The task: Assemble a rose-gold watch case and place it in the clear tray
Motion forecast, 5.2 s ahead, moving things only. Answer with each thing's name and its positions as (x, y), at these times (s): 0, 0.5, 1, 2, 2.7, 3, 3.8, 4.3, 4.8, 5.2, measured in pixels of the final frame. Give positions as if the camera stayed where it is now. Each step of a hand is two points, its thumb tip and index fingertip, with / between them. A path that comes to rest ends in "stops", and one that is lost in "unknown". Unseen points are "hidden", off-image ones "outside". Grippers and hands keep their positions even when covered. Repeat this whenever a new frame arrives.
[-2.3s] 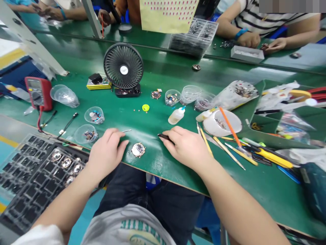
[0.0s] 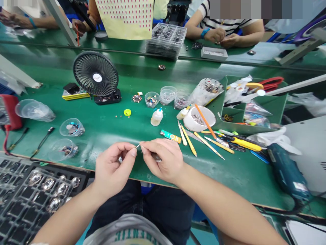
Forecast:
black tweezers: (156, 157) (161, 139) (158, 140) (157, 146) (159, 138) (156, 139) (156, 148) (151, 158) (169, 137) (159, 132)
thin silver metal rod: (138, 146) (135, 145) (134, 145) (137, 145) (111, 138) (108, 141) (102, 142) stops
left hand: (134, 149)/(134, 150) (133, 147)/(132, 147) (135, 146)/(131, 146) (135, 146)/(135, 146) (112, 140)/(113, 137) (113, 148)/(114, 138) (138, 148)/(140, 147) (141, 147)/(144, 148) (138, 149)/(140, 147) (138, 154)/(141, 153)
right hand: (144, 149)/(138, 149) (144, 139)/(143, 146) (143, 136)/(141, 141) (141, 146)/(135, 147) (144, 134)/(143, 139) (140, 138)/(141, 143) (141, 147)/(136, 150) (142, 151)/(133, 145) (149, 140)/(147, 134) (152, 134)/(148, 129)

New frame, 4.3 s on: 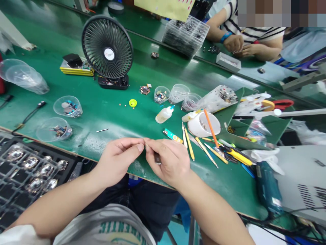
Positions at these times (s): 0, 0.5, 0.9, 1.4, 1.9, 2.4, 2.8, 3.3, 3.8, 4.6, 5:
black tweezers: (157, 158) (184, 140) (175, 133) (167, 134) (166, 133) (166, 133) (167, 134) (152, 137) (168, 132) stops
left hand: (150, 144)/(151, 145) (144, 146)/(146, 143) (143, 151)/(146, 150) (144, 153)/(145, 160) (144, 153)/(146, 161) (144, 153)/(144, 162) (144, 153)/(144, 161) (143, 151)/(143, 157) (144, 152)/(145, 159) stops
right hand: (147, 148)/(140, 141) (160, 138)/(159, 131) (169, 134)/(161, 127) (158, 136)/(158, 135) (155, 136)/(156, 135) (155, 136)/(156, 135) (154, 137)/(156, 136) (147, 140)/(148, 142) (154, 141)/(157, 132) (151, 144)/(157, 134) (150, 143)/(156, 135)

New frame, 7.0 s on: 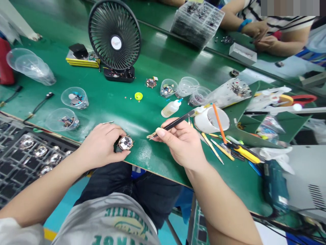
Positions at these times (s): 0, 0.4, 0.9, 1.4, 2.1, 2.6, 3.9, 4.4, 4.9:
black tweezers: (172, 125) (179, 125) (148, 179) (144, 181) (143, 181) (144, 178) (146, 174) (148, 169) (158, 169)
rose-gold watch case: (125, 143) (128, 149) stops
left hand: (127, 147)/(125, 138) (127, 151)/(133, 141) (125, 155)/(134, 144) stops
right hand: (156, 130)/(162, 127) (158, 130)/(165, 127) (132, 170)/(133, 171) (130, 172)/(128, 166) (129, 168)/(130, 168) (130, 168)/(130, 166) (132, 167)/(131, 165) (131, 164)/(133, 160) (143, 166)/(146, 165)

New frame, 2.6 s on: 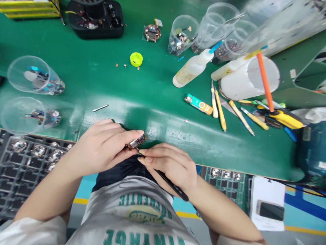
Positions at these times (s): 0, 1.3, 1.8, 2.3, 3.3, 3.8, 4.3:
black tweezers: (164, 176) (167, 172) (168, 166) (182, 164) hidden hidden (262, 136)
rose-gold watch case: (136, 142) (136, 142) (136, 142) (135, 143) (140, 131) (137, 128) (136, 142)
left hand: (134, 149)/(141, 134) (134, 149)/(140, 133) (134, 150)/(140, 133) (134, 151)/(140, 135) (145, 147)/(146, 121) (144, 143)/(144, 117) (137, 151)/(140, 131)
right hand: (142, 164)/(142, 164) (145, 163)/(144, 163) (143, 160)/(146, 158) (161, 164)/(166, 162) unknown

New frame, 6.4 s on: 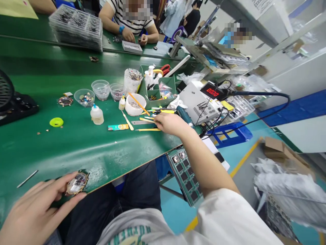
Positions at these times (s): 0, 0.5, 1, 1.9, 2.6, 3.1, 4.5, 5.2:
rose-gold watch case: hidden hidden hidden (78, 180) (77, 180) (77, 181) (77, 179) (63, 180)
pointed wooden stick with yellowed end: (148, 120) (175, 119) (155, 134) (98, 185) (98, 185) (97, 186) (90, 184) (150, 120)
right hand: (157, 123)/(155, 124) (167, 125)/(168, 126) (147, 139)/(150, 139) (95, 190)/(86, 192) (95, 191)/(85, 191) (94, 191)/(85, 191) (91, 190)/(83, 193) (134, 139)/(130, 134)

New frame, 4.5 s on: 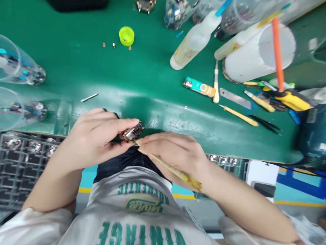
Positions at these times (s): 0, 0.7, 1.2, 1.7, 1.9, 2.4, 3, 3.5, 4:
black tweezers: (266, 125) (266, 125) (266, 125) (266, 125) (266, 125) (266, 125) (266, 125) (254, 111) (276, 119)
rose-gold watch case: (132, 132) (125, 129) (206, 75) (202, 75) (199, 74) (200, 81) (186, 49) (190, 62) (201, 62)
pointed wooden stick with yellowed end: (170, 167) (312, 107) stops
left hand: (130, 139)/(138, 123) (127, 133)/(133, 117) (197, 87)/(250, 34) (186, 92)/(221, 48) (184, 91)/(216, 49) (203, 89)/(211, 42) (238, 46)/(198, 35) (239, 36)/(191, 48) unknown
right hand: (150, 158)/(142, 157) (240, 126)/(238, 115) unknown

